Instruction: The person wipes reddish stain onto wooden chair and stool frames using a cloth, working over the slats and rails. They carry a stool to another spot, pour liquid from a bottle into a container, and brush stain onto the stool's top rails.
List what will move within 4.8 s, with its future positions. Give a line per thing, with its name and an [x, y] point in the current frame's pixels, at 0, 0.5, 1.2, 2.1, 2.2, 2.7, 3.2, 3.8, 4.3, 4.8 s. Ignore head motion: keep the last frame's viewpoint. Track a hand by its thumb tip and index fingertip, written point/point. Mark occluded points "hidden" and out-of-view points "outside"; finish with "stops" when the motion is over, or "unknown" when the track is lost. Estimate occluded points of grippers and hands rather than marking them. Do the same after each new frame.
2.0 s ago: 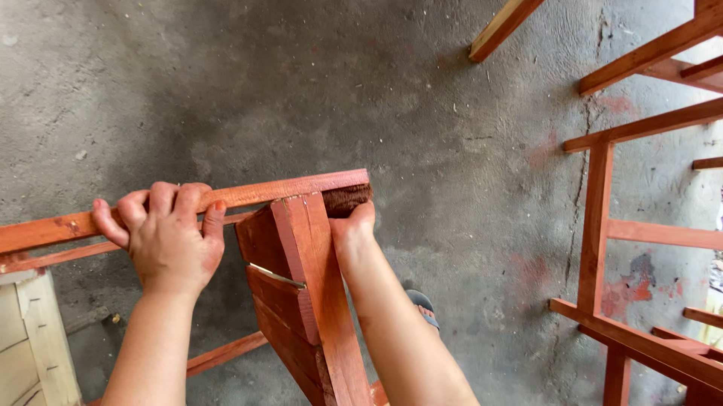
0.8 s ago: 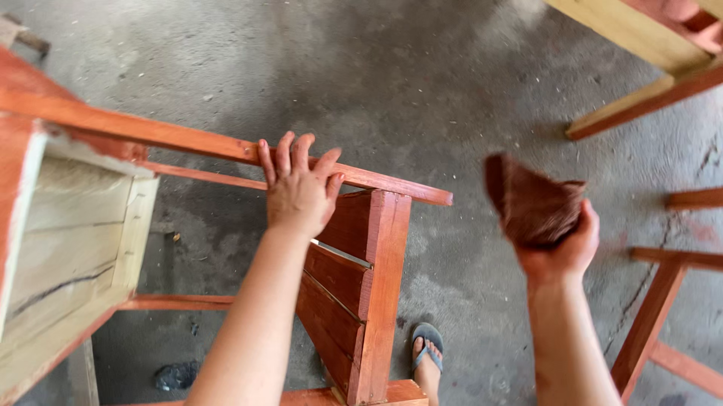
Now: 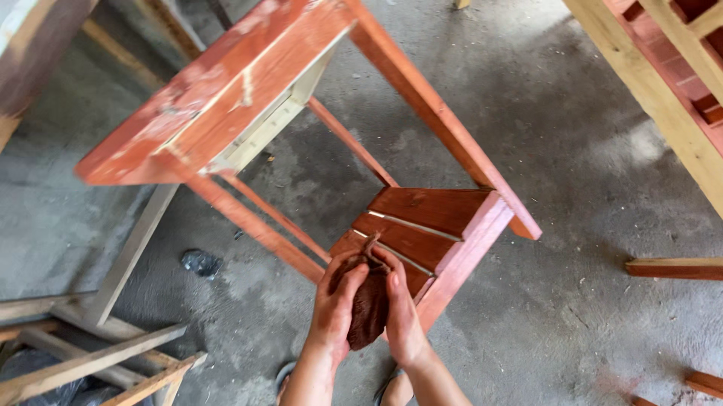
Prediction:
brown staining cloth: [365, 299] [273, 348] [344, 293] [372, 290] [365, 280] [394, 288] [384, 290] [282, 226] [333, 228] [309, 208]
left hand: [359, 268]/[363, 254] [253, 319]/[269, 316] [315, 292]/[304, 275] [309, 255]/[306, 241] [309, 254]/[307, 241] [305, 251]/[304, 242] [305, 251]/[304, 242] [289, 240]/[286, 232] [256, 246]/[250, 238] [264, 239]/[257, 231]
right hand: [392, 275]/[374, 247] [284, 337]/[275, 321] [336, 299]/[348, 282] [368, 293]/[376, 281] [362, 283]/[376, 273] [390, 278]/[407, 282] [376, 287]/[394, 284] [287, 237]/[284, 226] [325, 248]/[322, 236] [296, 226]/[293, 212]

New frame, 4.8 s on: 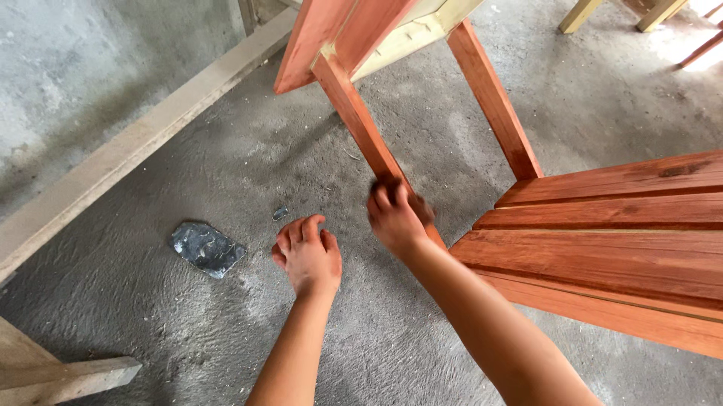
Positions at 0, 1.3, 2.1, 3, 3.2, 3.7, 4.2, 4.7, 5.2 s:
brown staining cloth: [401, 197] outside hidden hidden hidden hidden hidden hidden hidden

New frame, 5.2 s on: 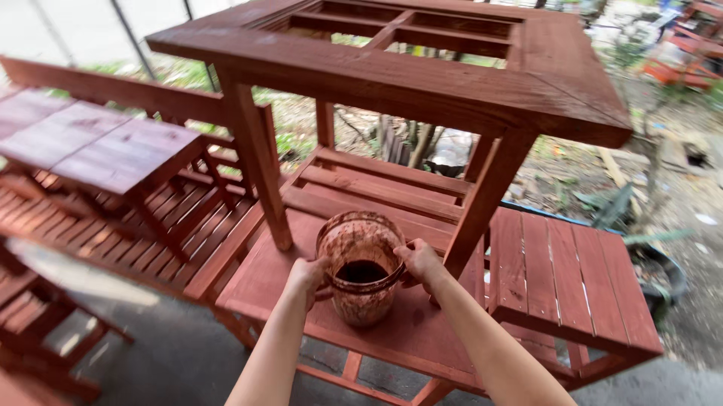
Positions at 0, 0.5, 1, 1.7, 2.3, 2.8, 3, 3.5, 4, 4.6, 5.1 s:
stain-splattered plastic bucket: [361, 266] [422, 335] outside hidden outside outside outside outside outside outside outside
left hand: [333, 258]/[334, 265] [397, 296]/[392, 301] outside outside outside outside outside outside outside outside outside
right hand: [396, 246]/[402, 250] [486, 361]/[483, 363] outside unknown

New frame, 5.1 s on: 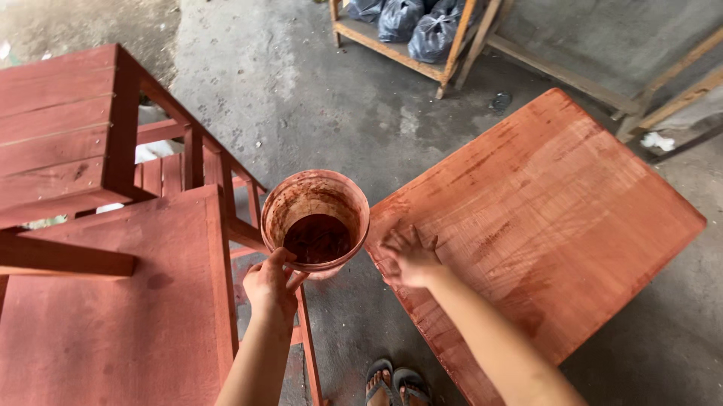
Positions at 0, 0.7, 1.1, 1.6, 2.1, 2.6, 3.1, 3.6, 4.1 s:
red-stained side table with solid top and slatted shelf: [531, 242] [536, 256] [498, 260] [500, 226] [468, 213] [497, 165] stops
stain-splattered plastic bucket: [315, 222] [454, 174] [545, 196] [554, 156] [497, 157] [495, 149] [468, 118] [393, 98] [382, 110]
left hand: [286, 251]/[283, 255] [416, 199]/[406, 201] [390, 262]/[373, 267] [378, 163]/[367, 174] [379, 164]/[347, 163] [430, 153]/[416, 157] [450, 130]/[447, 142] [379, 119]/[367, 127] [370, 125]/[356, 140]
right hand: [380, 281]/[377, 240] [506, 185]/[501, 173] [598, 217]/[593, 214] [602, 183]/[599, 177] [544, 177]/[542, 173] [529, 164]/[537, 162] [501, 125]/[506, 126] [428, 101]/[426, 98] [411, 110]/[415, 109]

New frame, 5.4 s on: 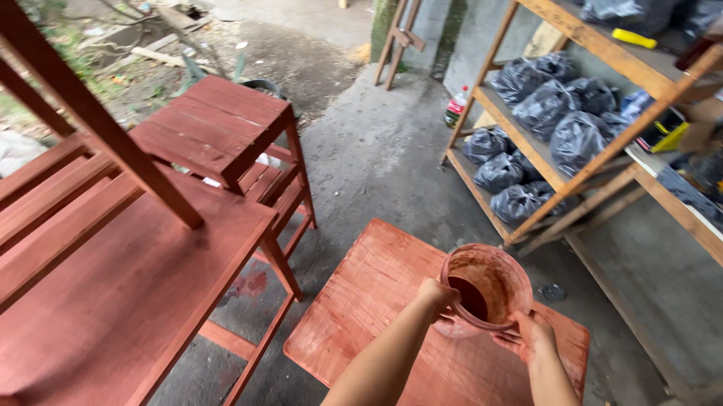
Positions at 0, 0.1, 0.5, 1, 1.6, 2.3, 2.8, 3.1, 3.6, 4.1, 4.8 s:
stain-splattered plastic bucket: [483, 291] [478, 287] [404, 249] [135, 294] outside hidden hidden hidden hidden hidden hidden
red-stained table with open grid top: [68, 147] [68, 147] [68, 147] [68, 147] [68, 147] [68, 147] [68, 147] [68, 147] [68, 147] outside outside
left hand: [465, 297]/[455, 291] [461, 289]/[456, 290] [376, 259]/[368, 260] [83, 333]/[78, 334] outside unknown
right hand: [509, 310]/[508, 308] [504, 303]/[501, 300] [439, 252]/[437, 253] [192, 264]/[195, 254] outside unknown

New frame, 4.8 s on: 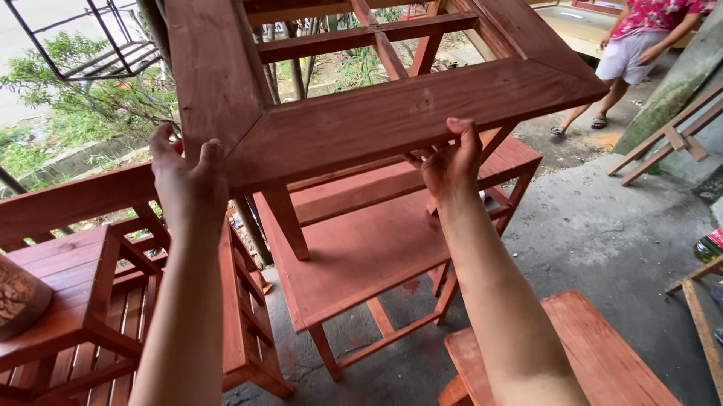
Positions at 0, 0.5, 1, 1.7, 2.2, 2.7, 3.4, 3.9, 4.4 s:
red-stained table with open grid top: [367, 96] [367, 111] [382, 143] [396, 212] [472, 227] [569, 266] outside outside outside
left hand: [216, 148]/[166, 127] [249, 208]/[169, 186] [273, 294]/[200, 271] [345, 272]/[334, 268] [382, 263]/[367, 262] [472, 324]/[451, 310] outside outside unknown
right hand: [451, 124]/[435, 120] [479, 155]/[501, 117] [439, 146]/[442, 144] [447, 232]/[488, 240] [584, 308]/[591, 315] outside outside outside unknown

